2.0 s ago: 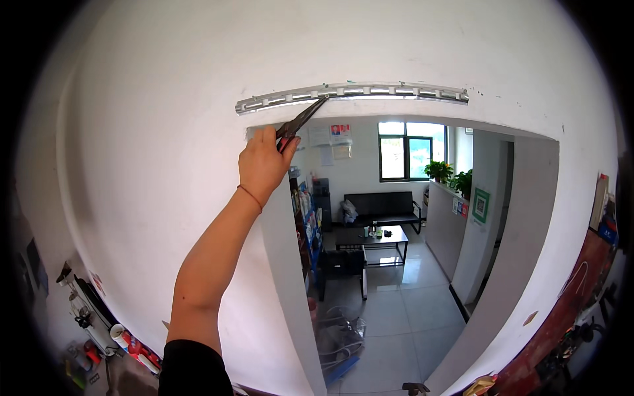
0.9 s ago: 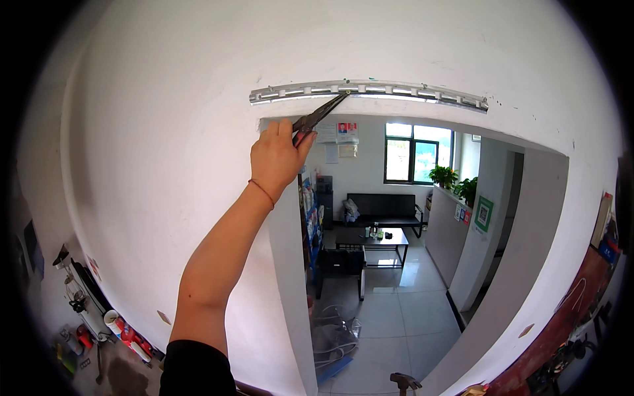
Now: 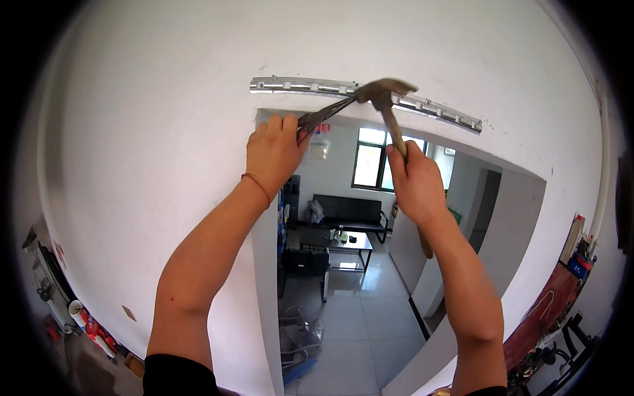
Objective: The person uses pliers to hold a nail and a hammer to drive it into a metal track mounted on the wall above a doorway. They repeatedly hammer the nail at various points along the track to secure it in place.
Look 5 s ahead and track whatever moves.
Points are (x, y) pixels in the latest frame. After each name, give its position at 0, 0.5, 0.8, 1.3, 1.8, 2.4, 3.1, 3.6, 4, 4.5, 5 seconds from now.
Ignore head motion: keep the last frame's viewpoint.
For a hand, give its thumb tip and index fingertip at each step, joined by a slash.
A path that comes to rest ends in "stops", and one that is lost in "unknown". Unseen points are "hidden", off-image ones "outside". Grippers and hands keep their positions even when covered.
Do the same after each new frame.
needle-nose pliers with red and black handles: (315, 119) (312, 118) (314, 119) (311, 120) (314, 119) (304, 278) (341, 374) (350, 373) (344, 373) (294, 211) (306, 125)
claw hammer with wooden handle: (392, 129) (405, 120) (460, 118) (398, 190) (374, 106) (422, 283) (437, 368) (429, 380) (424, 376) (429, 362) (421, 366)
left hand: (304, 134)/(288, 131) (302, 134)/(285, 131) (306, 134)/(290, 131) (303, 135)/(285, 132) (305, 134)/(288, 131) (299, 305)/(292, 290) (308, 386)/(315, 377) (322, 386)/(327, 376) (317, 386)/(321, 375) (293, 237)/(278, 223) (302, 148)/(286, 138)
right hand: (392, 150)/(403, 157) (388, 143)/(400, 153) (430, 140)/(432, 152) (371, 189)/(378, 183) (349, 106)/(352, 106) (377, 270)/(378, 270) (398, 370)/(394, 362) (394, 364)/(395, 359) (387, 364)/(388, 358) (399, 350)/(398, 343) (395, 364)/(391, 362)

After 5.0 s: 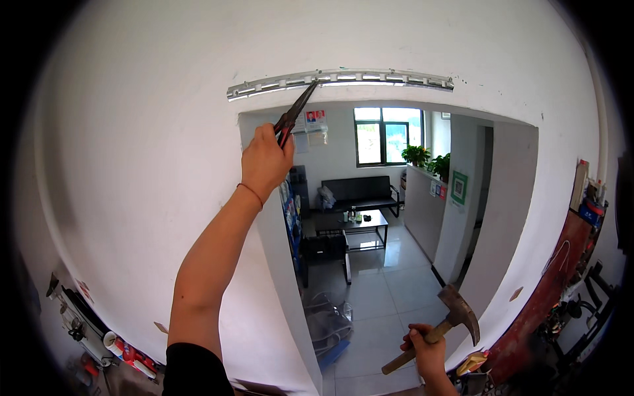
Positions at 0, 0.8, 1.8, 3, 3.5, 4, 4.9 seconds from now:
needle-nose pliers with red and black handles: (290, 117) (355, 257) (354, 280) (283, 112) stops
claw hammer with wooden handle: (440, 331) (457, 250) (461, 266) (419, 326) (417, 325) (406, 325) (401, 321)
small metal nail: hidden (398, 218) (398, 241) (316, 82) stops
left hand: (290, 138)/(274, 132) (348, 283)/(340, 264) (330, 305)/(340, 285) (272, 136)/(262, 124) stops
right hand: (413, 330)/(411, 329) (412, 245)/(404, 234) (413, 246)/(402, 241) (397, 326)/(392, 325) (397, 331)/(393, 331) (389, 332)/(385, 332) (384, 328)/(380, 330)

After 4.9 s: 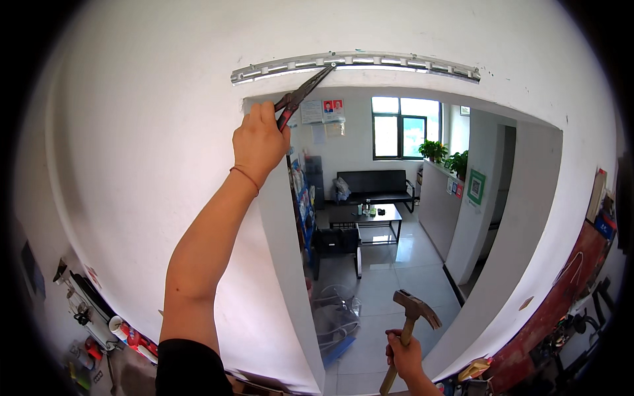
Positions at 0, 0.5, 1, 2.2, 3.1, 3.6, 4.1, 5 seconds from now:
needle-nose pliers with red and black handles: (296, 98) (295, 98) (296, 103) (302, 105) (312, 97) (311, 97) (304, 100) (303, 98)
claw hammer with wooden handle: (408, 329) (401, 320) (410, 296) (411, 289) (383, 91) (381, 79) (381, 83) (380, 88)
small metal nail: (333, 65) (339, 68) (332, 67) (332, 66) (324, 64) (326, 64) (317, 68) (310, 68)
left hand: (283, 126)/(272, 114) (280, 125)/(271, 109) (294, 132)/(281, 120) (293, 133)/(280, 123) (289, 127)/(283, 118) (287, 126)/(281, 117) (282, 128)/(274, 119) (276, 122)/(272, 117)
right hand: (391, 335)/(386, 336) (384, 326)/(379, 327) (390, 299)/(386, 300) (390, 290)/(386, 288) (373, 102)/(388, 121) (373, 91)/(391, 113) (367, 96)/(386, 113) (369, 98)/(388, 112)

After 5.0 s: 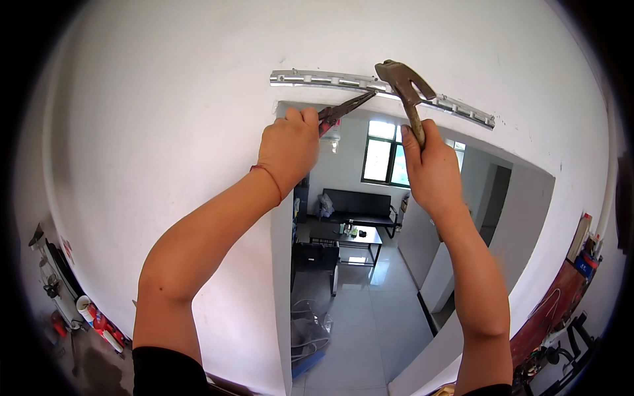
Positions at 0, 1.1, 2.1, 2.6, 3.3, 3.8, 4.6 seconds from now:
needle-nose pliers with red and black handles: (335, 113) (333, 112) (336, 114) (337, 115) (314, 342) (314, 358) (309, 370)
claw hammer with wooden handle: (414, 121) (433, 105) (428, 104) (424, 113) (445, 99) (403, 125) (438, 85)
small metal nail: (375, 92) (374, 89) (377, 93) (375, 88) (351, 93) stops
left hand: (303, 131)/(301, 125) (301, 130)/(298, 125) (306, 133)/(304, 127) (306, 137)/(302, 124) (315, 360)/(307, 354) (311, 376)/(304, 365) (306, 387)/(301, 376)
right hand: (404, 129)/(415, 143) (412, 116)/(419, 134) (415, 116)/(421, 137) (411, 121)/(419, 141) (432, 116)/(406, 136) (412, 115)/(395, 145) (437, 87)/(411, 123)

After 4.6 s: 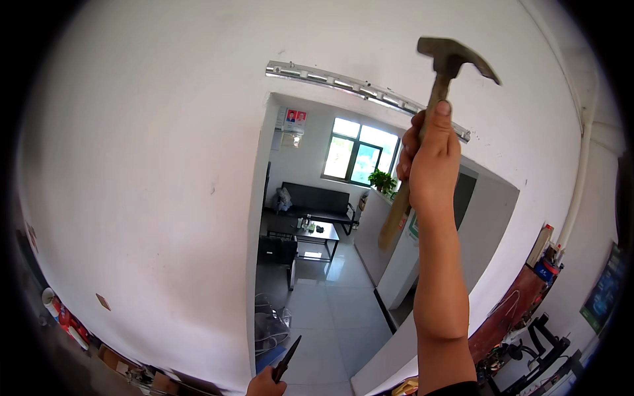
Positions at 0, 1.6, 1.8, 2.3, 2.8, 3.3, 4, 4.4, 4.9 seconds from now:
needle-nose pliers with red and black handles: (282, 365) (281, 370) (282, 371) (283, 368) (282, 368) (275, 371) (271, 370) (323, 364) (326, 313)
claw hammer with wooden handle: (435, 104) (439, 109) (405, 117) (431, 109) (402, 117) (403, 117) (433, 213) (369, 347) (390, 358)
left hand: (281, 383)/(275, 371) (282, 386)/(272, 380) (280, 387)/(274, 379) (282, 385)/(276, 377) (279, 384)/(274, 375) (275, 384)/(270, 377) (272, 387)/(266, 380) (322, 383)/(315, 372) (321, 329)/(320, 305)
right hand: (435, 107)/(403, 133) (423, 118)/(395, 146) (422, 115)/(394, 149) (426, 115)/(401, 147) (415, 113)/(394, 148) (404, 114)/(384, 151) (443, 221)/(409, 239) (352, 354)/(355, 354) (376, 363)/(377, 363)

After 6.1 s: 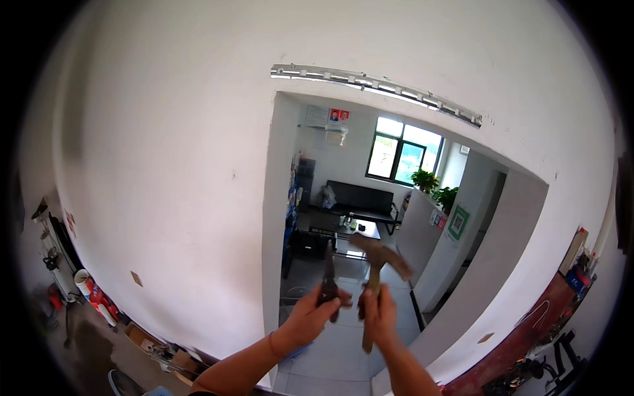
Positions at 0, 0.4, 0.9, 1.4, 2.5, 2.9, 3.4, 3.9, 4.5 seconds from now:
needle-nose pliers with red and black handles: (328, 283) (305, 355) (276, 353) (281, 358) (350, 318) (372, 334) (304, 333) (317, 98) (310, 108)
claw hammer with wooden handle: (373, 282) (397, 118) (401, 103) (386, 119) (362, 352) (379, 358) (394, 361) hidden hidden
left hand: (334, 301)/(339, 299) (305, 365)/(304, 369) (276, 363)/(276, 365) (279, 367)/(278, 369) (353, 335)/(359, 331) (375, 356)/(375, 347) (314, 340)/(313, 335) (301, 100)/(301, 91) (291, 103)/(295, 93)
right hand: (366, 291)/(364, 291) (387, 131)/(396, 141) (383, 117)/(393, 130) (377, 123)/(387, 134) (336, 352)/(341, 346) (354, 358)/(359, 351) (383, 365)/(379, 370) outside outside

